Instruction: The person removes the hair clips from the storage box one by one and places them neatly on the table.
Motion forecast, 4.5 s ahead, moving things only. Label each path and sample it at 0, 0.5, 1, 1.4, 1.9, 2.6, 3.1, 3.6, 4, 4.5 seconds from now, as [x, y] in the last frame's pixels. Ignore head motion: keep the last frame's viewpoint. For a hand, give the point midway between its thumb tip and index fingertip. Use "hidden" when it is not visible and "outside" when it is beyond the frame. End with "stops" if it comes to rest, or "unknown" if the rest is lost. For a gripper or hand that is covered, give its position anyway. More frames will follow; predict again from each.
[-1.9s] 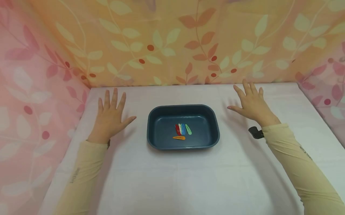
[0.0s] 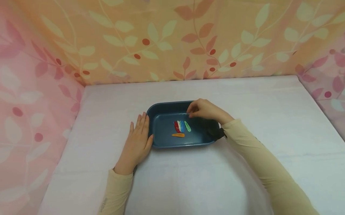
mint green hair clip: [188, 127] [188, 127] [188, 126] [188, 126] [189, 124] [188, 119] [193, 116] [198, 114] [204, 110] [211, 109]
right hand: [188, 115] [186, 122] [188, 126] [188, 126] [189, 123] [188, 118] [194, 116] [199, 115] [206, 111] [212, 108]

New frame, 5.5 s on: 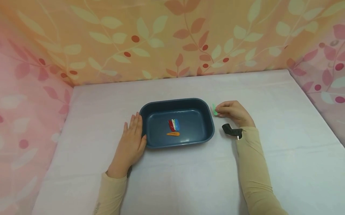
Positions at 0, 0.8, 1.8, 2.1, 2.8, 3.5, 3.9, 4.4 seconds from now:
right hand: [216, 110] [214, 112] [214, 112] [216, 111] [214, 105] [197, 109] [191, 113] [188, 116]

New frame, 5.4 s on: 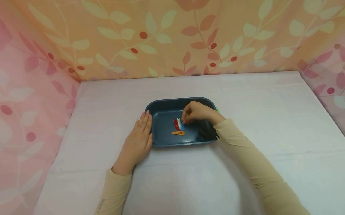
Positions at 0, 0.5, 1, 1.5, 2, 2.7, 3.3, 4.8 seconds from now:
orange hair clip: [178, 133] [178, 133] [179, 134] [179, 130] [182, 124] [190, 117] [198, 114] [217, 105]
right hand: [183, 122] [180, 131] [180, 134] [181, 131] [184, 123] [191, 117] [200, 116] [219, 106]

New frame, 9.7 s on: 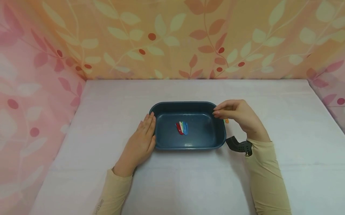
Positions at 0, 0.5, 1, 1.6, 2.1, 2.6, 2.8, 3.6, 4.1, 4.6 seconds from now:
right hand: [215, 112] [206, 118] [202, 121] [198, 123] [191, 120] [189, 124] [190, 125] [189, 129] stops

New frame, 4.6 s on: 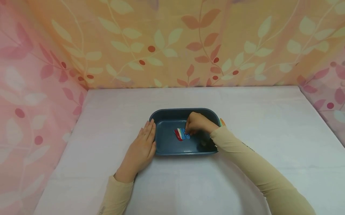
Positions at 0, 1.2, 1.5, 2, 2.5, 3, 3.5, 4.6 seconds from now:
blue hair clip: [187, 134] [187, 125] [189, 125] [194, 124] [198, 122] [202, 120] [206, 118] [211, 116]
right hand: [186, 133] [186, 124] [189, 123] [194, 122] [198, 121] [203, 119] [207, 117] [211, 114]

